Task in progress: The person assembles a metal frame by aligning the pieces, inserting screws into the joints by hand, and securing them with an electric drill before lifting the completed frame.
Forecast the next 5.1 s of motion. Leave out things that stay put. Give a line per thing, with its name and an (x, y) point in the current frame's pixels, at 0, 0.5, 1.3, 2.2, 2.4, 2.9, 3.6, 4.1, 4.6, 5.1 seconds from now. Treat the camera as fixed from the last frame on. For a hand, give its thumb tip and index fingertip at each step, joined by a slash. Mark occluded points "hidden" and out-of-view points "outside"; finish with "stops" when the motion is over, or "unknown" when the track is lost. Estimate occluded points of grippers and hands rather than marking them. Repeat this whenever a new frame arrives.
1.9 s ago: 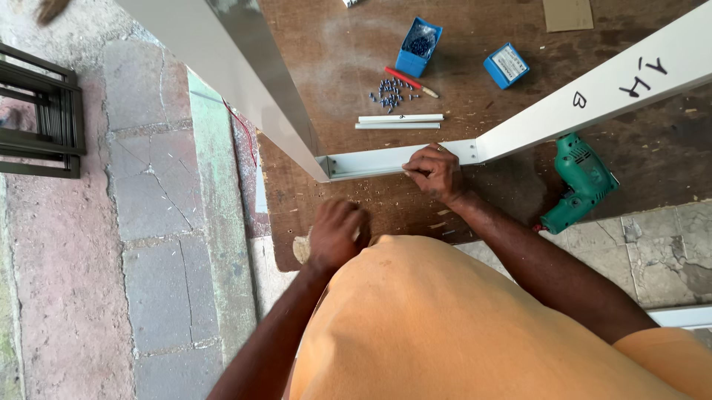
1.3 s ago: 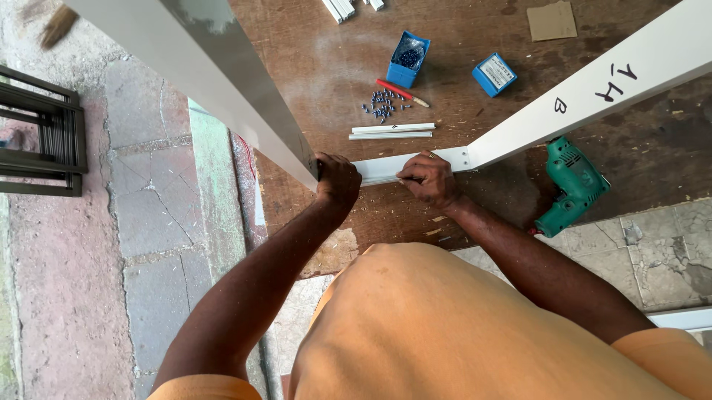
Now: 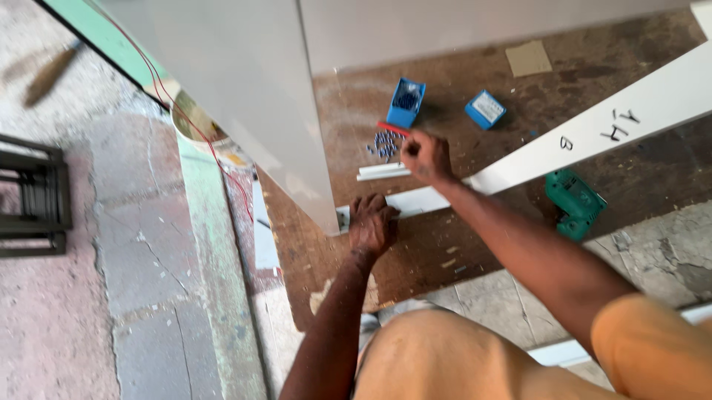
white metal frame: (414, 201) (424, 192) (424, 189) stops
green electric drill: (575, 201) (575, 201) (575, 201) (575, 201) (575, 201) (575, 199) (674, 231) (524, 213) (482, 196) (483, 193)
right hand: (405, 147)/(406, 148) (497, 232)/(496, 227) (524, 122)/(520, 111) (552, 111)/(519, 110) (523, 133)/(526, 97) (549, 223)/(603, 206) (693, 258)/(654, 229) (536, 241)/(525, 186) (494, 220)/(483, 169) (496, 218)/(484, 170)

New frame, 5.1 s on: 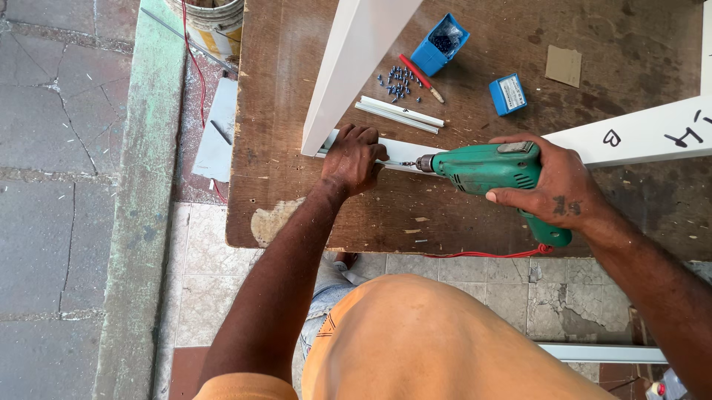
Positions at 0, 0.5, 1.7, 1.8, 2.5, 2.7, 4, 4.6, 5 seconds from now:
green electric drill: (493, 170) (487, 166) (479, 159) (479, 158) (455, 151) (440, 157) (520, 197) (531, 243) (527, 249)
short white metal strip: (389, 163) (391, 164) (389, 164) (390, 163) (392, 167) (394, 163) (379, 161) (364, 164) (364, 164)
left hand: (379, 171)/(381, 162) (382, 171)/(383, 162) (380, 175)/(384, 163) (380, 173)/(384, 163) (379, 166)/(380, 162) (382, 165)/(384, 161) (352, 148)/(344, 141) (380, 97)/(382, 95) (378, 164)/(384, 157)
right hand: (490, 201)/(496, 148) (486, 197)/(490, 144) (483, 192)/(483, 136) (483, 192)/(482, 135) (475, 184)/(458, 131) (474, 190)/(444, 137) (508, 232)/(506, 171) (511, 269)/(515, 220) (503, 275)/(515, 225)

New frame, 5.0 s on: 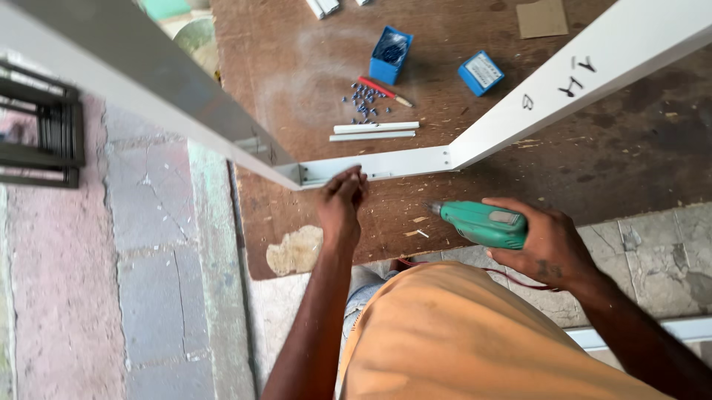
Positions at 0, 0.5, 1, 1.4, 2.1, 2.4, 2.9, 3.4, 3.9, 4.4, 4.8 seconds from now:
white metal frame: (380, 164) (380, 164) (380, 164) (356, 158) (359, 156) (355, 158) (375, 116) (376, 106) (363, 163) (435, 126) (338, 178)
green electric drill: (486, 223) (463, 244) (461, 226) (392, 170) (355, 159) (344, 156) (325, 160) (317, 161) (511, 211) (524, 220) (516, 227)
short white metal strip: (365, 178) (365, 178) (365, 178) (344, 172) (348, 172) (347, 173) (344, 174) (339, 175) (332, 177) (429, 177) (410, 173)
left hand: (353, 179)/(357, 171) (338, 223)/(350, 220) (343, 217)/(352, 216) (309, 175)/(281, 172) (313, 178)/(293, 166) (313, 179)/(293, 166) (307, 178)/(287, 166) (312, 184)/(292, 171) (304, 159)/(234, 103) (219, 80)/(173, 60) (466, 34)/outside
right hand: (487, 255)/(491, 202) (478, 278)/(467, 218) (479, 258)/(467, 200) (404, 201)/(396, 150) (367, 186)/(352, 139) (358, 184)/(343, 136) (342, 171)/(328, 140) (332, 173)/(314, 143) (508, 243)/(522, 188) (523, 248)/(528, 201) (515, 256)/(525, 209)

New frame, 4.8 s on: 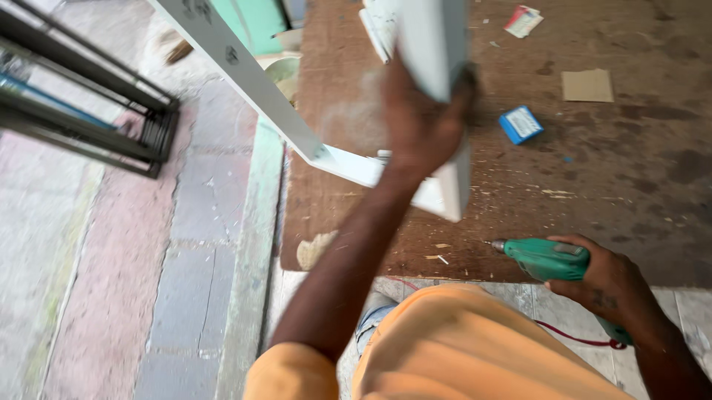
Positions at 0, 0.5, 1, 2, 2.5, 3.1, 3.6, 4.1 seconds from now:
white metal frame: (367, 171) (404, 188) (412, 187) stops
short white metal strip: (420, 169) (424, 179) (436, 178) stops
short white metal strip: (406, 161) (406, 161) (406, 161) (425, 167) (399, 143) (389, 161) (382, 180) (384, 201)
left hand: (472, 67)/(427, 12) (570, 128)/(574, 72) (587, 128)/(570, 62) (412, 162)/(415, 162) (397, 151)/(403, 134) (393, 163)/(389, 140) (385, 167)/(377, 162) (377, 200)/(372, 187)
right hand: (543, 287)/(559, 242) (554, 295)/(562, 246) (552, 291)/(561, 243) (555, 281)/(564, 237) (554, 286)/(564, 241) (556, 289)/(565, 243) stops

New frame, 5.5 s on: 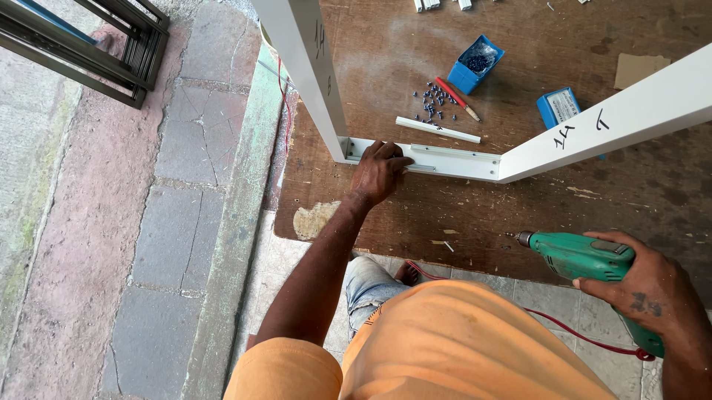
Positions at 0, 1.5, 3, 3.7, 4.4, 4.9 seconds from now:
white metal frame: (428, 160) (428, 160) (428, 160) (427, 150) (426, 148) (427, 144)
green electric drill: (582, 257) (570, 259) (561, 263) (583, 232) (557, 214) (480, 157)
small blue screw: hidden hidden (434, 188) (471, 143) (447, 147) (399, 148)
left hand: (403, 170)/(411, 163) (425, 103)/(424, 101) (427, 180)/(431, 181) (403, 159)/(409, 154) (397, 154)/(402, 155) (397, 157)/(394, 139)
right hand: (578, 290)/(596, 242) (567, 290)/(582, 243) (557, 298)/(580, 239) (575, 261)/(607, 211) (552, 247)/(580, 195) (479, 190)/(488, 135)

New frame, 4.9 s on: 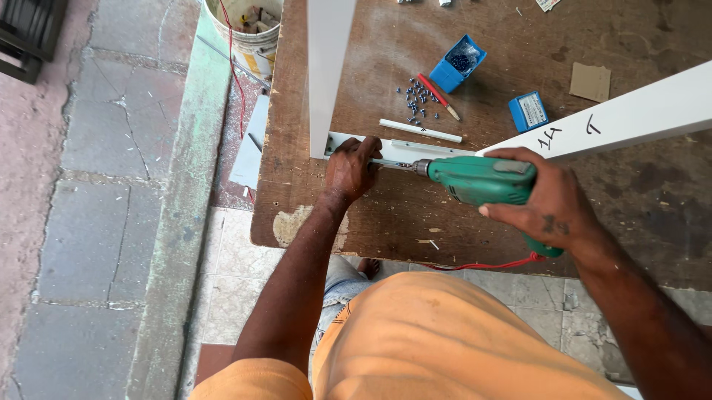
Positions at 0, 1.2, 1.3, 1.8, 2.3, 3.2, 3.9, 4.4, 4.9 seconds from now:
white metal frame: (400, 151) (394, 150) (392, 151) (395, 152) (393, 150) (467, 160) (459, 164) (465, 166) (465, 166)
green electric drill: (484, 181) (448, 155) (443, 152) (427, 159) (431, 157) (568, 258) (553, 252) (554, 251) (548, 254)
short white metal strip: (385, 163) (381, 162) (380, 161) (378, 163) (380, 161) (455, 171) (451, 177) (462, 177) (462, 177)
left hand: (377, 167)/(377, 149) (375, 166)/(377, 151) (376, 165)/(378, 151) (379, 165)/(381, 151) (378, 165)/(379, 152) (419, 174)/(417, 166) (409, 174)/(405, 167) (429, 112)/(427, 111) (439, 161)/(439, 146)
right hand: (483, 215)/(491, 160) (459, 184)/(449, 133) (458, 181)/(441, 133) (456, 186)/(416, 138) (457, 180)/(430, 139) (559, 287)/(579, 244) (559, 284)/(564, 234) (562, 284)/(562, 238) (547, 281)/(555, 237)

